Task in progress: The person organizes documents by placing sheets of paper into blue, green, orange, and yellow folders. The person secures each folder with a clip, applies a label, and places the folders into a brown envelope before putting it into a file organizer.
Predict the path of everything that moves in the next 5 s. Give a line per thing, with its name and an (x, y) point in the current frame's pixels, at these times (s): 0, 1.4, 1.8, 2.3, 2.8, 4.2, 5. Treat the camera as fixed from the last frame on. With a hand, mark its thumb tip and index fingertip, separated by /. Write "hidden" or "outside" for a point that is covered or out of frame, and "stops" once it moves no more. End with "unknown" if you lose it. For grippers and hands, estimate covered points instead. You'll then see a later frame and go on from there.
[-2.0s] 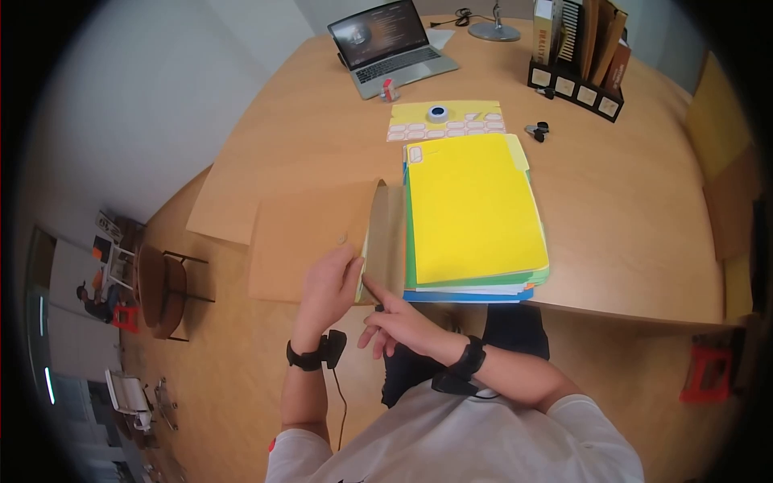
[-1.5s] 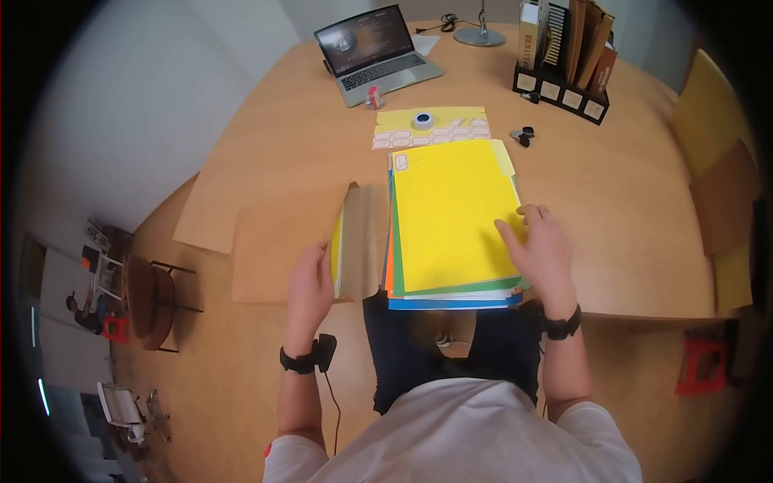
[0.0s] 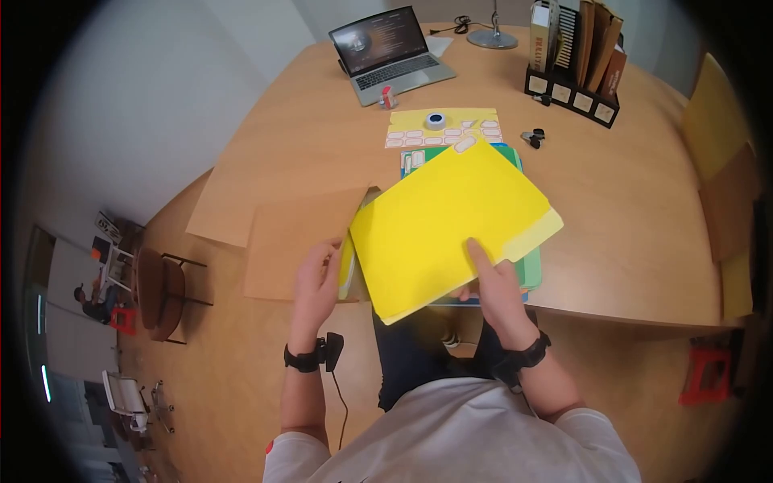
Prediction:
yellow folder: (449, 227) (399, 237) (395, 241) (381, 248) (364, 250) (351, 248) (347, 264)
green folder: (527, 266) (527, 266) (527, 266) (527, 266) (527, 266) (536, 168) (461, 239)
left hand: (337, 253)/(339, 255) (358, 256)/(360, 257) (358, 258)/(359, 261) (356, 258)/(357, 260) (353, 255)/(354, 260) (340, 253)/(342, 261) (338, 254)/(342, 258)
right hand: (474, 242)/(457, 251) (402, 281)/(409, 259) (415, 281)/(428, 246) (399, 296)/(409, 257) (399, 310)/(395, 268) (592, 216)/(583, 208) (503, 245)/(497, 241)

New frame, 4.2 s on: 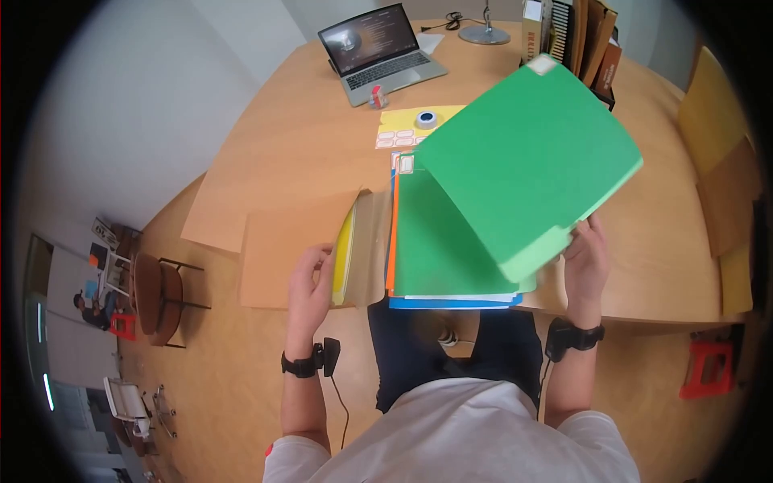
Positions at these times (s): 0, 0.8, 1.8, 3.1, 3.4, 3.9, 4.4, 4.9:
yellow folder: (342, 251) (338, 268) hidden hidden hidden hidden hidden hidden
green folder: (527, 167) (451, 241) (431, 229) (426, 237) (425, 237) (423, 235) (410, 241) (392, 244)
left hand: (331, 258)/(332, 265) (328, 258)/(332, 262) (343, 266)/(342, 269) (340, 262)/(340, 266) (341, 264)/(342, 267) (341, 263)/(343, 268) (347, 269)/(346, 269) (348, 265)/(349, 268)
right hand: (586, 215)/(577, 207) (494, 246)/(488, 242) (448, 244)/(433, 252) (444, 257)/(426, 259) (436, 262)/(420, 263) (429, 264)/(415, 265) (386, 296)/(389, 297) (409, 284)/(411, 279)

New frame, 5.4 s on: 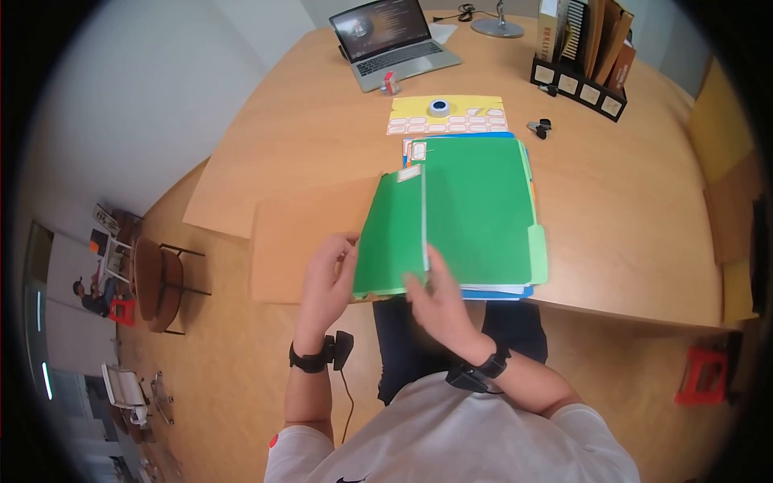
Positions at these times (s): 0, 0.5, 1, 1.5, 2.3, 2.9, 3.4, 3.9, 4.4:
brown paper envelope: (309, 233) (309, 237) (300, 235) (289, 237) (285, 234) (293, 228) (293, 230) stops
green folder: (390, 235) (373, 244) (349, 239) (342, 243) (334, 233) (336, 231) (337, 229) (341, 229) (345, 263)
green folder: (477, 210) (477, 210) (477, 210) (477, 210) (477, 210) (475, 211) (513, 183) (513, 201) (448, 221)
left hand: (354, 248)/(356, 257) (352, 252)/(354, 258) (337, 244)/(340, 249) (326, 254)/(326, 257) (317, 250)/(318, 253) (333, 257)/(325, 265) (329, 256)/(323, 266) (326, 251)/(321, 266) (336, 254)/(330, 268)
right hand: (407, 277)/(416, 242) (386, 292)/(393, 249) (358, 287)/(359, 254) (364, 290)/(354, 281) (499, 223)/(510, 221) (533, 226)/(548, 230) (573, 213)/(574, 212) (558, 221)/(553, 214) (479, 233)/(468, 234)

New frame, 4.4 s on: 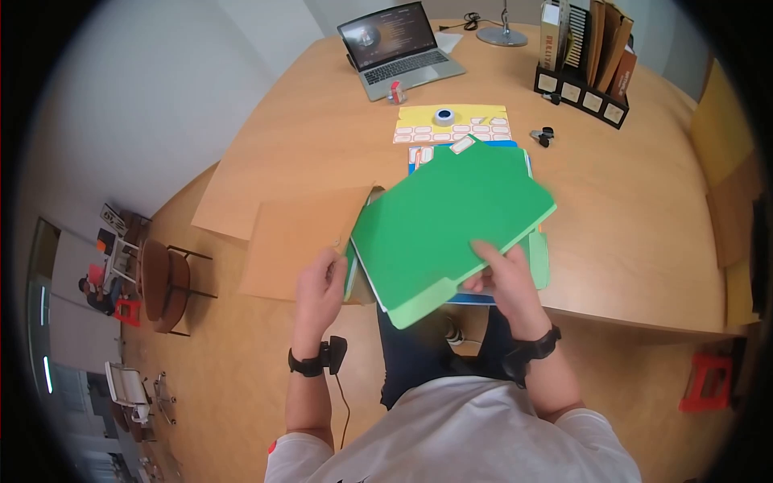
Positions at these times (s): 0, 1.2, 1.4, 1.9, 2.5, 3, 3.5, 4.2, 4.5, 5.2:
brown paper envelope: (301, 239) (308, 238) (307, 237) (300, 238) (297, 242) (300, 242) (303, 244) (311, 237) (313, 232) (314, 230)
green folder: (449, 227) (441, 221) (433, 216) (410, 227) (382, 238) (367, 246) (346, 296) (362, 234) (360, 234) (358, 240)
green folder: (513, 163) (513, 163) (513, 163) (513, 163) (513, 163) (513, 163) (513, 163) (513, 163) (513, 163) (475, 214)
left hand: (341, 259)/(335, 272) (357, 271)/(349, 276) (358, 271)/(351, 275) (354, 259)/(345, 266) (344, 260)/(338, 265) (345, 256)/(341, 265) (357, 243)/(345, 247) (357, 247)/(353, 250) (354, 238)/(349, 238) (354, 266)/(350, 268)
right hand: (480, 239)/(470, 240) (436, 254)/(417, 253) (425, 258)/(410, 258) (380, 283)/(372, 282) (385, 279)/(392, 253) (377, 294)/(383, 257) (345, 282)/(345, 262) (349, 302)/(355, 268) (354, 280)/(358, 256) (518, 229)/(545, 230)

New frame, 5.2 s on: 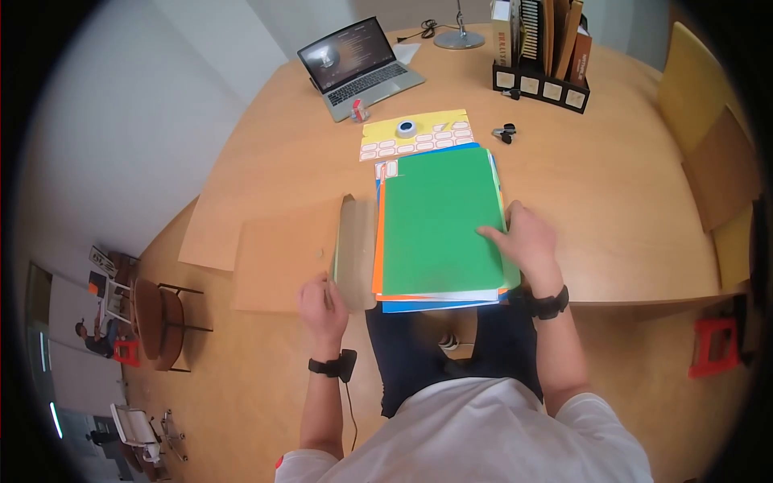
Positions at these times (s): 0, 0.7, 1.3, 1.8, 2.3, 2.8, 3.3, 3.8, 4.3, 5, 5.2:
green folder: (442, 220) (468, 201) (454, 228) (445, 238) (417, 235) (414, 227) (403, 243) (392, 248) (367, 255) (350, 267) (345, 267)
left hand: (333, 285)/(330, 287) (317, 282)/(314, 286) (318, 277)/(311, 288) (317, 278)/(311, 288) (330, 300)/(331, 291) (334, 326)/(340, 317) (341, 319)/(337, 315) (327, 286)/(321, 289) stops
right hand: (487, 228)/(514, 225) (516, 203)/(520, 198) (493, 240)/(484, 239) (472, 249)/(464, 247) (405, 267)/(393, 267) (398, 267)/(385, 268) (366, 295)/(355, 298) (411, 280)/(403, 277) (384, 295)/(388, 270) (363, 321)/(368, 280) (355, 328)/(353, 286)

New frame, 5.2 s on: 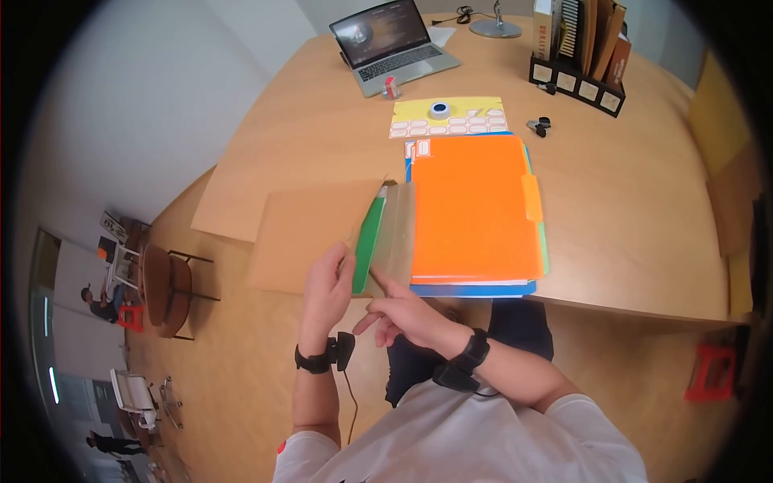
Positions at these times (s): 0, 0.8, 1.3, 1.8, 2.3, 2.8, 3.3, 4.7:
orange folder: (473, 208) (473, 208) (473, 206) (484, 205) (533, 170) (470, 222) (442, 215) (410, 220)
left hand: (349, 257)/(343, 267) (348, 256)/(343, 268) (349, 254)/(344, 269) (343, 255)/(339, 270) (342, 253)/(337, 268) (347, 255)/(342, 266) (357, 265)/(351, 274) (365, 294)/(366, 294)
right hand: (375, 308)/(375, 264) (373, 311)/(370, 269) (516, 230)/(546, 213) (545, 220)/(559, 219) (604, 214)/(598, 205) (523, 219)/(514, 223) (463, 240)/(451, 243) (391, 276)/(384, 277)

